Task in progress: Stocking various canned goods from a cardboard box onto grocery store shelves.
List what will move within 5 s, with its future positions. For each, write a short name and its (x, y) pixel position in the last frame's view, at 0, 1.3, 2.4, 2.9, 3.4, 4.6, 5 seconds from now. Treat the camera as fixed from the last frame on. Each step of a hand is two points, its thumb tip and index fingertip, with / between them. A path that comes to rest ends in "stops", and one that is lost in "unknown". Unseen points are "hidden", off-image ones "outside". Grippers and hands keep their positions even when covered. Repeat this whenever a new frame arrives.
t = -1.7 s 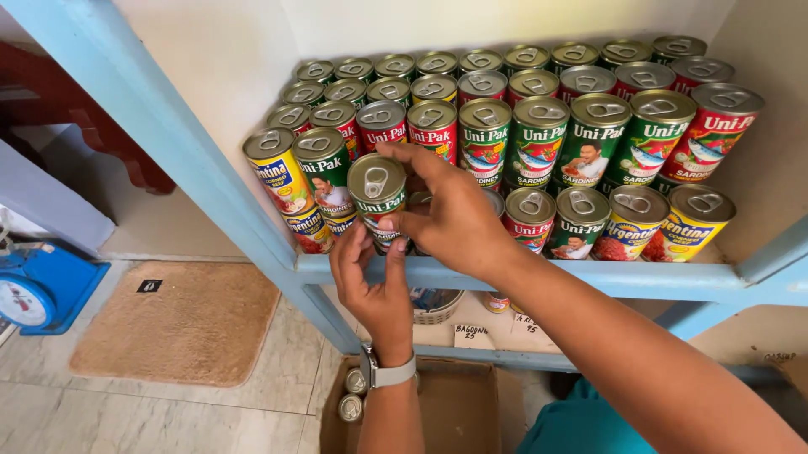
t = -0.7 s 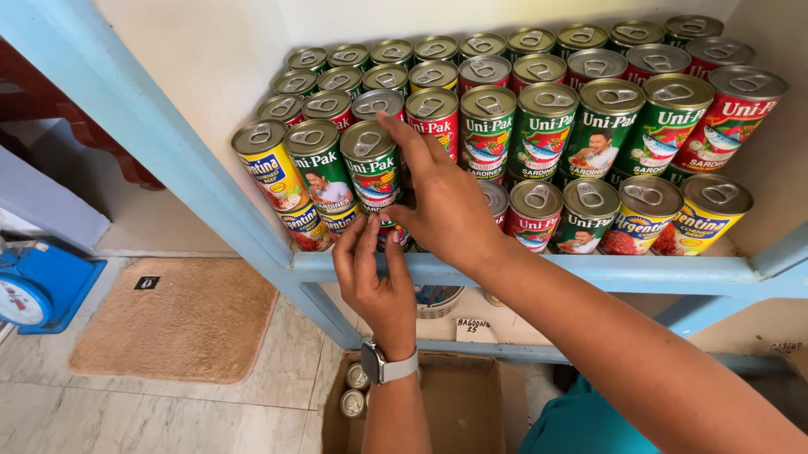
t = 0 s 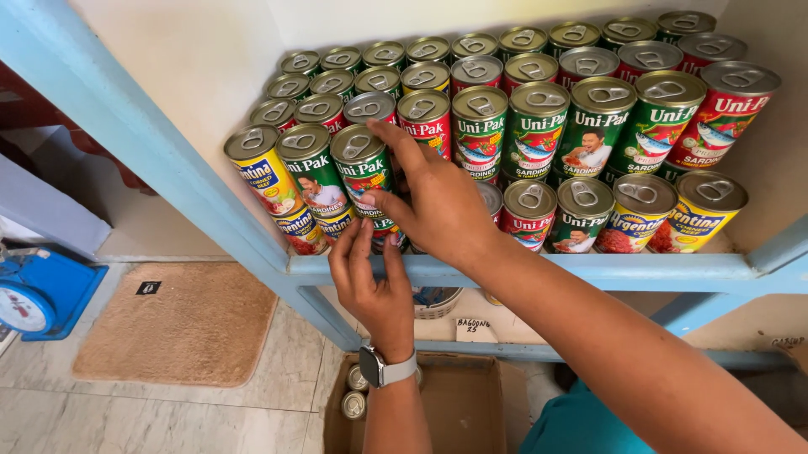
yellow Argentina corned beef can: hidden hidden (413, 395) (410, 376) (434, 255) (426, 160) (426, 160)
left hand: (388, 238)/(368, 218) (382, 371)/(373, 354) (414, 397)/(395, 391) (414, 381)/(392, 353) (429, 301)/(398, 270) (440, 239)/(419, 212) (444, 239)/(420, 211)
right hand: (367, 202)/(379, 120) (407, 383)/(392, 369) (440, 414)/(423, 385) (422, 410)/(410, 350) (439, 299)/(454, 219) (430, 202)/(453, 127) (425, 200)/(455, 120)

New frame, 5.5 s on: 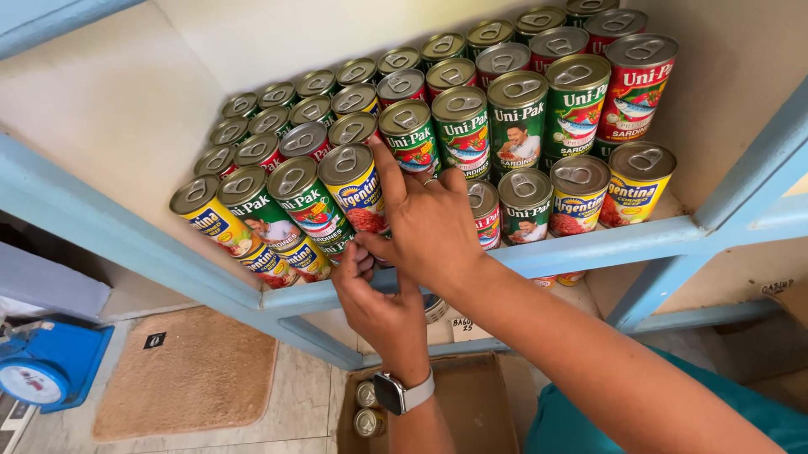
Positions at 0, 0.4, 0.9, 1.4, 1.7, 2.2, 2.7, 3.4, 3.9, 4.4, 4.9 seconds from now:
yellow Argentina corned beef can: (408, 373) (408, 373) (408, 373) (408, 373) (408, 372) (424, 400) (429, 387) (419, 214) (398, 184) (393, 183) (391, 185)
left hand: (404, 256)/(351, 242) (402, 257)/(355, 242) (392, 271)/(357, 258) (363, 389)/(356, 383) (418, 388)/(402, 372) (433, 404)/(407, 384) (437, 410)/(371, 356) (437, 280)/(411, 249) (439, 263)/(412, 233) stops
right hand: (363, 240)/(382, 133) (365, 241)/(383, 134) (392, 280)/(398, 233) (450, 428)/(428, 393) (465, 441)/(455, 405) (464, 425)/(452, 397) (445, 417)/(425, 357) (427, 247)/(427, 173) (418, 222)/(414, 139) (429, 228)/(418, 123) (431, 226)/(417, 122)

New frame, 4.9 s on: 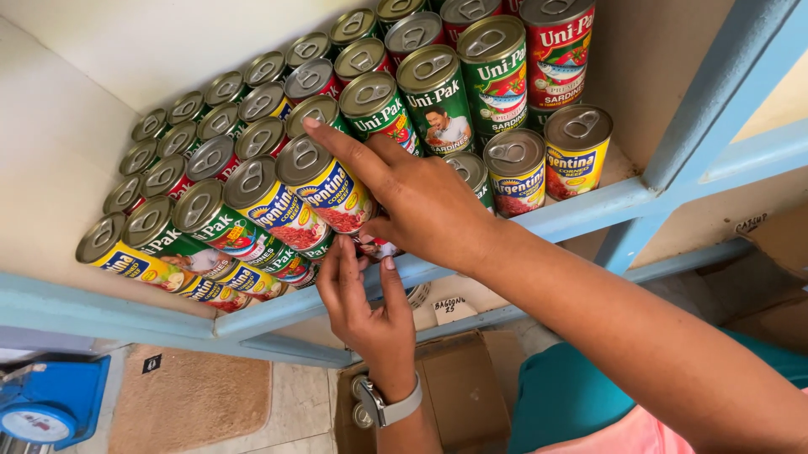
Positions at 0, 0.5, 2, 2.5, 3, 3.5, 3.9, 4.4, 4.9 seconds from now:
yellow Argentina corned beef can: (364, 415) (364, 415) (364, 415) (364, 415) (364, 408) (364, 403) (364, 399) (414, 391) (431, 327)
left hand: (385, 259)/(344, 235) (387, 259)/(346, 234) (388, 259)/(349, 234) (388, 259)/(349, 235) (374, 281)/(339, 265) (375, 385)/(347, 367) (381, 404)/(354, 394) (423, 404)/(395, 373) (441, 371)/(348, 362)
right hand: (366, 225)/(316, 121) (368, 223)/(317, 123) (373, 226)/(323, 124) (373, 227)/(322, 125) (360, 255)/(350, 189) (433, 409)/(399, 387) (442, 407)/(418, 371) (452, 401)/(428, 373) (461, 354)/(436, 286)

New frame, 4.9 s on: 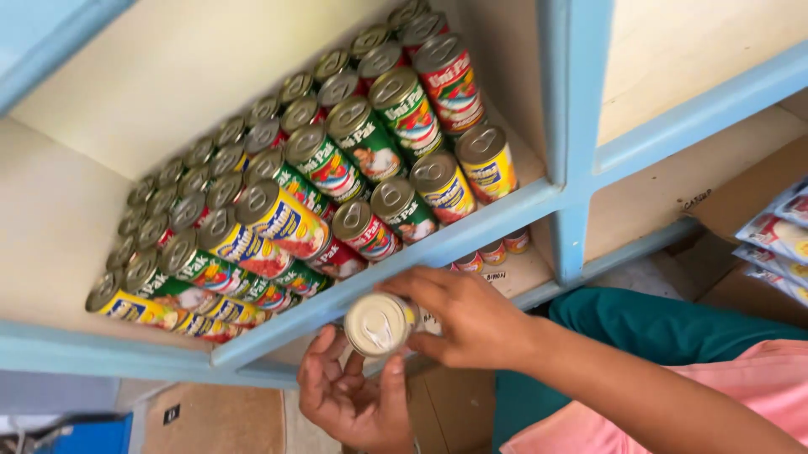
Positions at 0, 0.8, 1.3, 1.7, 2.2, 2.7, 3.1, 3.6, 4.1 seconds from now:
yellow Argentina corned beef can: (383, 324) (334, 188) (332, 188) (332, 188) (331, 191) (334, 192) (336, 191) (331, 196) (331, 196)
left hand: (396, 361)/(312, 360) (395, 256)/(364, 234) (401, 255)/(364, 235) (403, 256)/(368, 237) (402, 257)/(366, 238) (402, 257)/(368, 238) (402, 256)/(367, 236) (395, 323)/(385, 305) (399, 393)/(377, 380)
right hand: (413, 345)/(382, 288) (353, 225)/(344, 160) (350, 227)/(335, 151) (336, 226)/(343, 155) (336, 228)/(343, 154) (339, 226)/(347, 156) (341, 227)/(347, 154) (355, 346)/(355, 335) (464, 421)/(453, 392)

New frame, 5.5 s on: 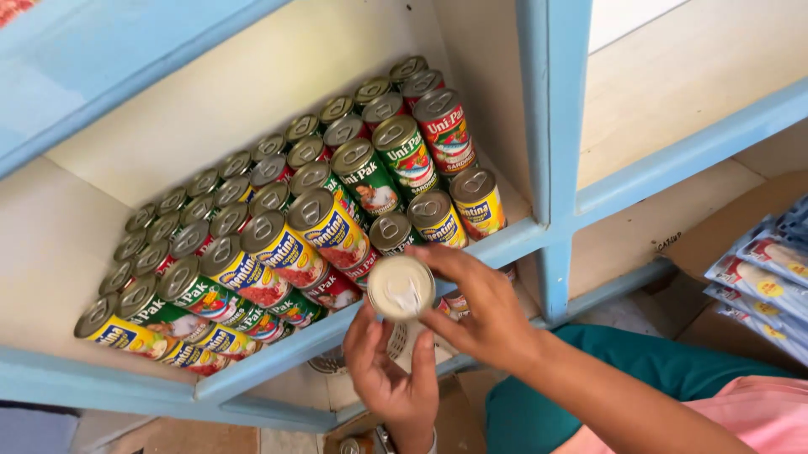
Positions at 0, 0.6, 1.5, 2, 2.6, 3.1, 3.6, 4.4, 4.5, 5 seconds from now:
yellow Argentina corned beef can: (401, 289) (370, 203) (372, 199) (374, 201) (375, 205) stops
yellow Argentina corned beef can: (355, 446) (355, 446) (355, 446) (355, 446) (355, 446) (355, 446) (355, 446) (358, 439) (370, 436) (402, 377)
left hand: (428, 340)/(368, 331) (424, 284)/(395, 257) (430, 283)/(401, 257) (430, 285)/(406, 261) (429, 288)/(408, 262) (419, 356)/(403, 327) (374, 437)/(350, 422) (361, 439)/(350, 432) (375, 439)/(352, 433) (410, 390)/(366, 371)
right hand: (422, 317)/(419, 253) (383, 243)/(389, 154) (386, 249)/(391, 163) (393, 250)/(391, 160) (389, 247)/(390, 162) (383, 384)/(370, 372) outside/(422, 436) outside/(417, 426) (435, 453)/(415, 423) (412, 391)/(390, 341)

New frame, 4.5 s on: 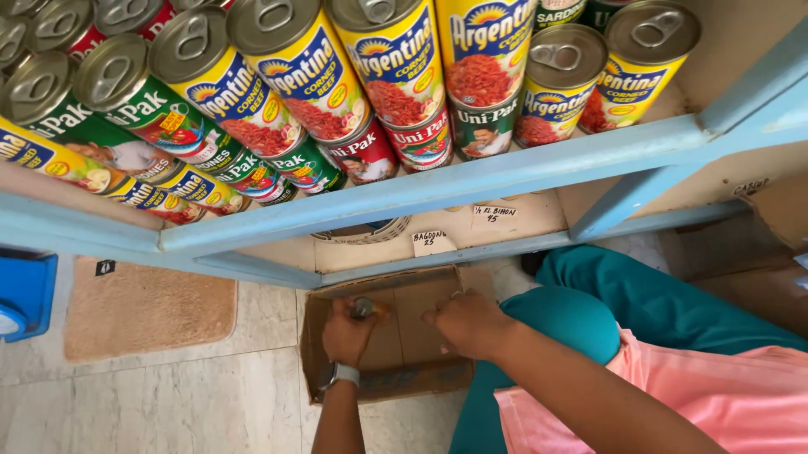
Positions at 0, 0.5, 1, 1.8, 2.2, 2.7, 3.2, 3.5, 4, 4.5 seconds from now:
yellow Argentina corned beef can: (366, 309) (459, 293) (703, 6) outside outside outside stops
left hand: (375, 317)/(351, 307) (478, 316)/(424, 281) (589, 189)/(575, 153) (564, 180)/(557, 161) (559, 186)/(553, 165) (549, 189)/(545, 172) (538, 191)/(535, 173) (531, 268)/(528, 252) (476, 347)/(476, 339) (613, 315)/(614, 288)
right hand: (446, 352)/(428, 318) (473, 314)/(470, 252) (671, 87)/outside (641, 36)/outside (597, 94)/outside (630, 134)/outside (801, 366)/outside outside outside outside

